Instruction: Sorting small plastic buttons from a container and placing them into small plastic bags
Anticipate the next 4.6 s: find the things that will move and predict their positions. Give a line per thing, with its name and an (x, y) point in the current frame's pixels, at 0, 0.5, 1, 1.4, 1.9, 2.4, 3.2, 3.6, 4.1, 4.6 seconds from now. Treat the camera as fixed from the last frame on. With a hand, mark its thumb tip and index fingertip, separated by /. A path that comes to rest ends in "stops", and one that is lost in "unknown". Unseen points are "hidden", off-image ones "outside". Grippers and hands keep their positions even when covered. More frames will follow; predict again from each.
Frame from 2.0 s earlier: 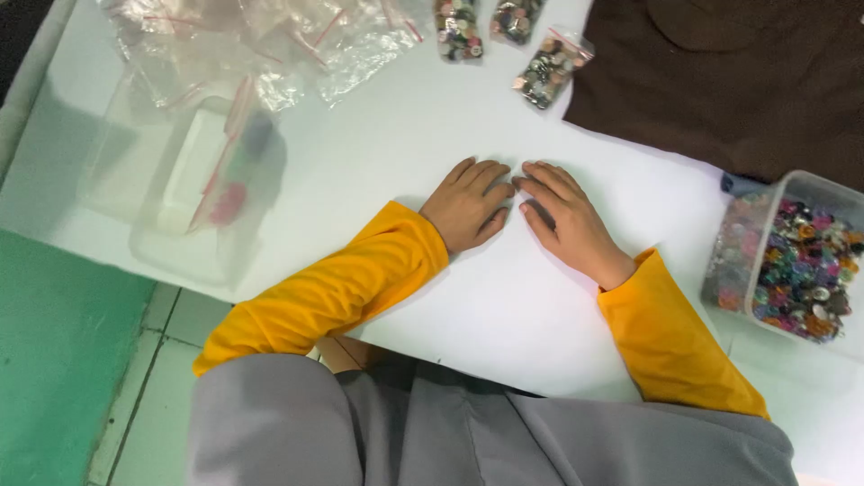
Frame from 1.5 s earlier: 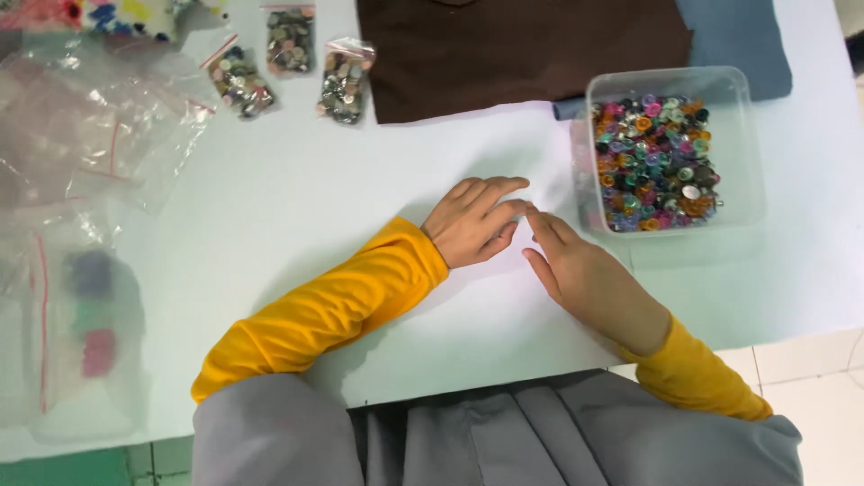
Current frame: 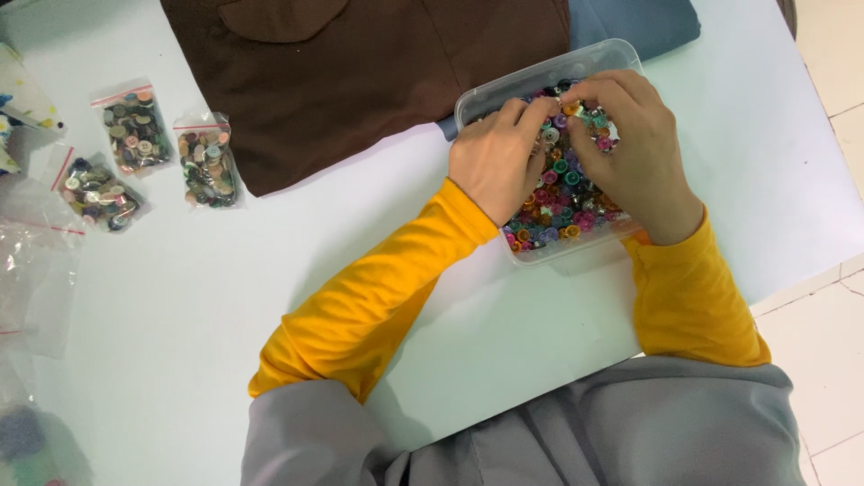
orange plastic button: hidden hidden (533, 137) (362, 197) (330, 221) (306, 239) stops
left hand: (534, 144)/(550, 113) (528, 153)/(537, 133) (534, 148)/(523, 145) (362, 199)/(360, 198) (307, 238)/(309, 231) (309, 246)/(301, 228) (379, 271)/(378, 251) (522, 202)/(523, 193) (521, 194)/(520, 184) (466, 214)/(474, 217)
right hand: (576, 115)/(565, 98) (552, 167)/(550, 144) (575, 109)/(568, 109) (434, 307)/(415, 306) (328, 244)/(327, 238) (331, 242)/(321, 228) (447, 271)/(417, 276) (531, 214)/(542, 199) (535, 202)/(532, 187) (555, 163)/(535, 155)

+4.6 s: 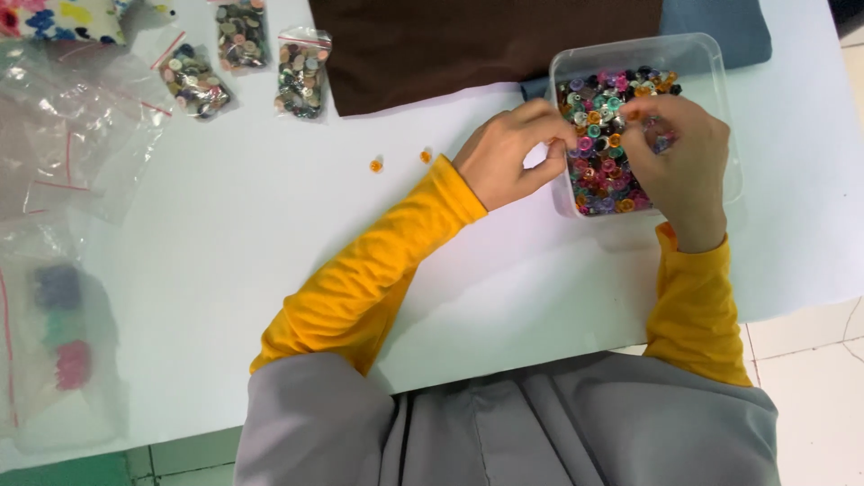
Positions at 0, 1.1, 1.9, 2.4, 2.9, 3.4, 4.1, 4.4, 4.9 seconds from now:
orange plastic button: (632, 115) (336, 179) (328, 177) stops
left hand: (558, 147)/(567, 149) (293, 181)/(297, 175) (281, 178)/(280, 170) (283, 188)/(281, 166) (286, 191)/(280, 166) (286, 189)/(283, 168) (556, 197)/(563, 157) (595, 167)/(603, 136) (591, 128)/(607, 83)
right hand: (640, 127)/(622, 116) (323, 187)/(313, 163) (334, 181)/(327, 161) (363, 171)/(354, 163) (393, 167)/(386, 147) (414, 160)/(409, 147) (614, 170)/(595, 139) (612, 179)/(621, 156) (627, 131)/(629, 116)

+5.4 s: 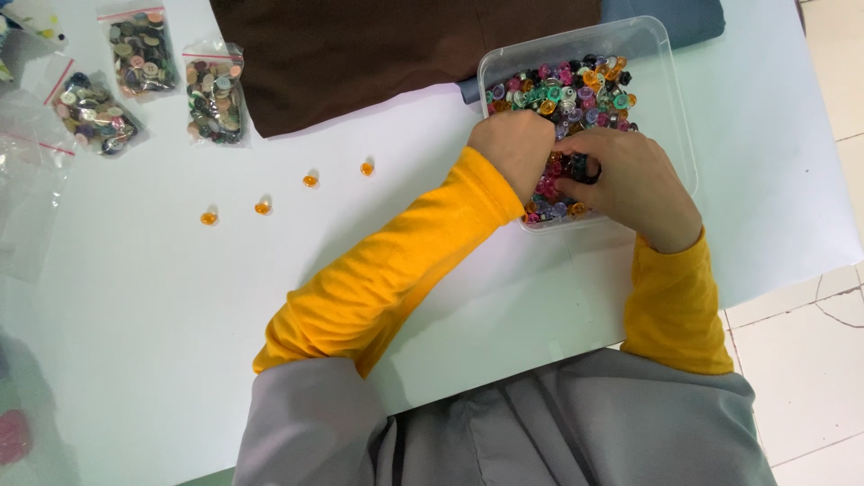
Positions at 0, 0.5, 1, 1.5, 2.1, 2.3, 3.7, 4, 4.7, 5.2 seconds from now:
orange plastic button: hidden (569, 134) (585, 123) (630, 97) hidden hidden (378, 184) stops
left hand: (527, 147)/(529, 150) (544, 145)/(538, 152) (545, 143)/(562, 120) (565, 109)/(582, 97) (406, 192)/(412, 181) (330, 226)/(324, 212) (329, 203)/(314, 177) (332, 211)/(313, 175) (539, 147)/(547, 121) (534, 113)/(538, 126)
right hand: (562, 185)/(564, 153) (573, 149)/(570, 135) (583, 137)/(572, 121) (621, 108)/(613, 103) (579, 165)/(557, 151) (405, 238)/(379, 237) (353, 195)/(347, 176) (349, 205)/(344, 181) (575, 122)/(558, 102) (560, 123)/(561, 116)

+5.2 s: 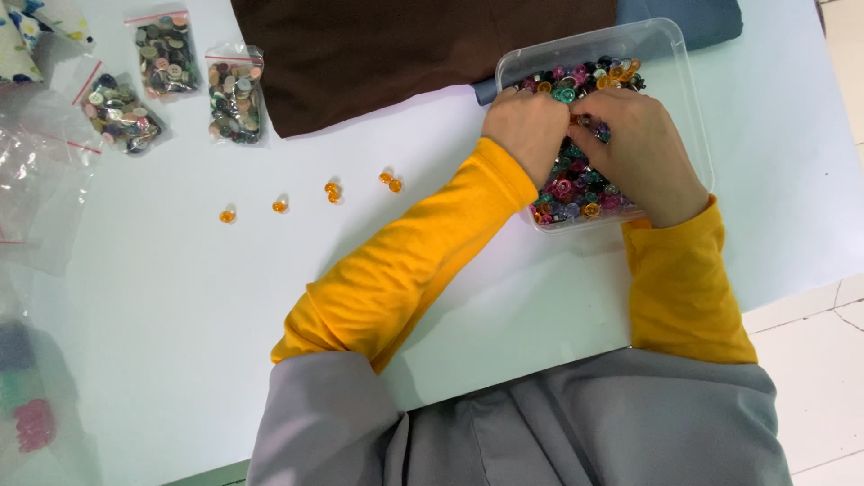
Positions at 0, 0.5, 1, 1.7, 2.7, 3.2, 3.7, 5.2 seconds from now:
orange plastic button: hidden hidden (531, 134) (237, 259) (230, 232) stops
orange plastic button: hidden hidden hidden hidden (290, 204) (297, 210) (283, 219) (272, 220)
left hand: (545, 118)/(549, 130) (543, 152)/(569, 95) (533, 141)/(538, 136) (233, 268)/(223, 258) (230, 230)/(220, 220) (237, 238)/(216, 219) (235, 242)/(212, 223) (525, 112)/(552, 103)
right hand: (571, 128)/(572, 121) (587, 109)/(574, 94) (599, 139)/(586, 126) (271, 246)/(265, 252) (246, 223)/(247, 214) (258, 227)/(235, 212) (256, 236)/(238, 221) (595, 124)/(588, 100)

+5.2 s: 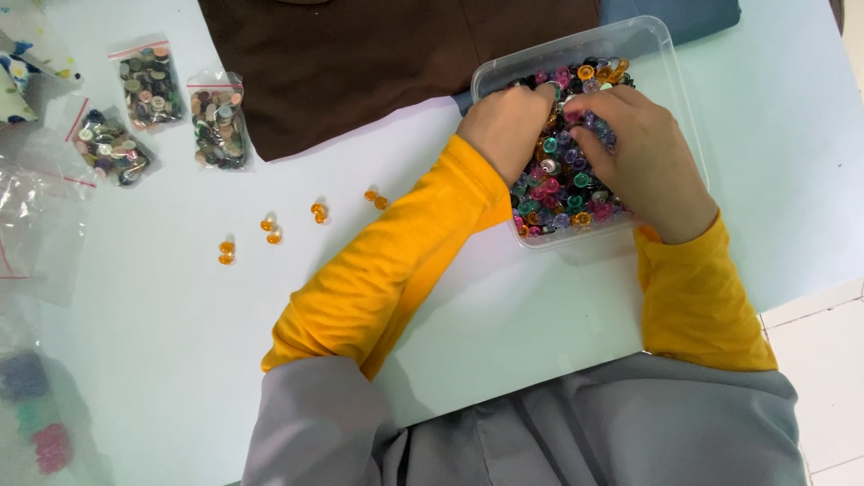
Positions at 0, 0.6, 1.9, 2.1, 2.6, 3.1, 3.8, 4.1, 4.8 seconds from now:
orange plastic button: hidden hidden (230, 236) (152, 281) (162, 278) hidden hidden hidden hidden
left hand: (509, 119)/(537, 107) (513, 135)/(527, 134) (239, 244)/(226, 225) (158, 284)/(147, 275) (171, 283)/(146, 272) (130, 287)/(111, 274) (76, 269)/(71, 266) (82, 281)/(62, 263) (64, 301)/(55, 277)
right hand: (577, 132)/(568, 107) (539, 166)/(531, 148) (290, 256)/(264, 268) (203, 283)/(183, 292) (167, 275)/(128, 268) (142, 282)/(109, 271) (98, 308)/(60, 283) (97, 308)/(61, 287) (96, 312)/(50, 288)

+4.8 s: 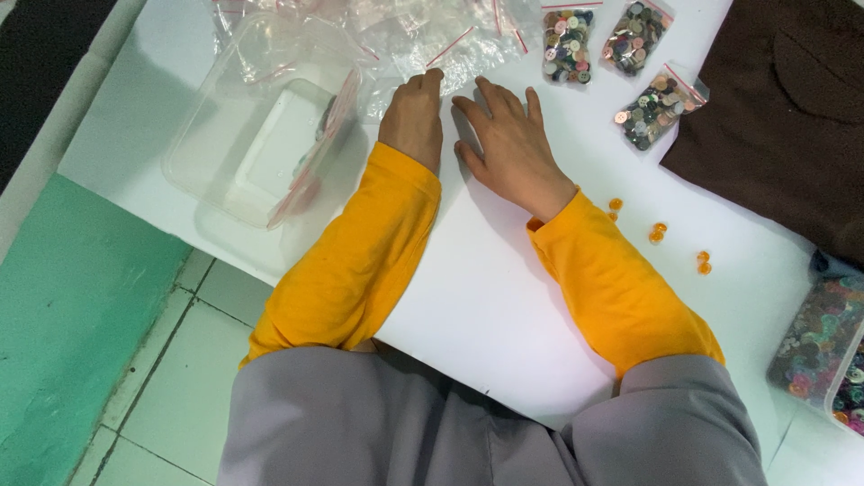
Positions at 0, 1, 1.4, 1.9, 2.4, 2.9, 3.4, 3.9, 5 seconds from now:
orange plastic button: hidden hidden hidden hidden (520, 169) (520, 169) (520, 169) (520, 169) (580, 115)
small clear zip bag with red strip: hidden (515, 153) (509, 157) (525, 141) (534, 159) (494, 166) (493, 158) (493, 163) (499, 157)
left hand: (418, 107)/(437, 87) (535, 154)/(516, 146) (533, 155)/(514, 153) (531, 158)/(508, 159) (460, 89)/(493, 98) (476, 97)/(543, 132) (496, 116)/(532, 119) (501, 123)/(513, 146) (499, 121)/(536, 126)
right hand: (461, 146)/(458, 101) (535, 136)/(545, 145) (545, 126)/(560, 111) (558, 106)/(554, 96) (569, 123)/(566, 120) (520, 126)/(520, 123) (523, 129)/(526, 124) (525, 138)/(513, 128) (573, 124)/(576, 109)

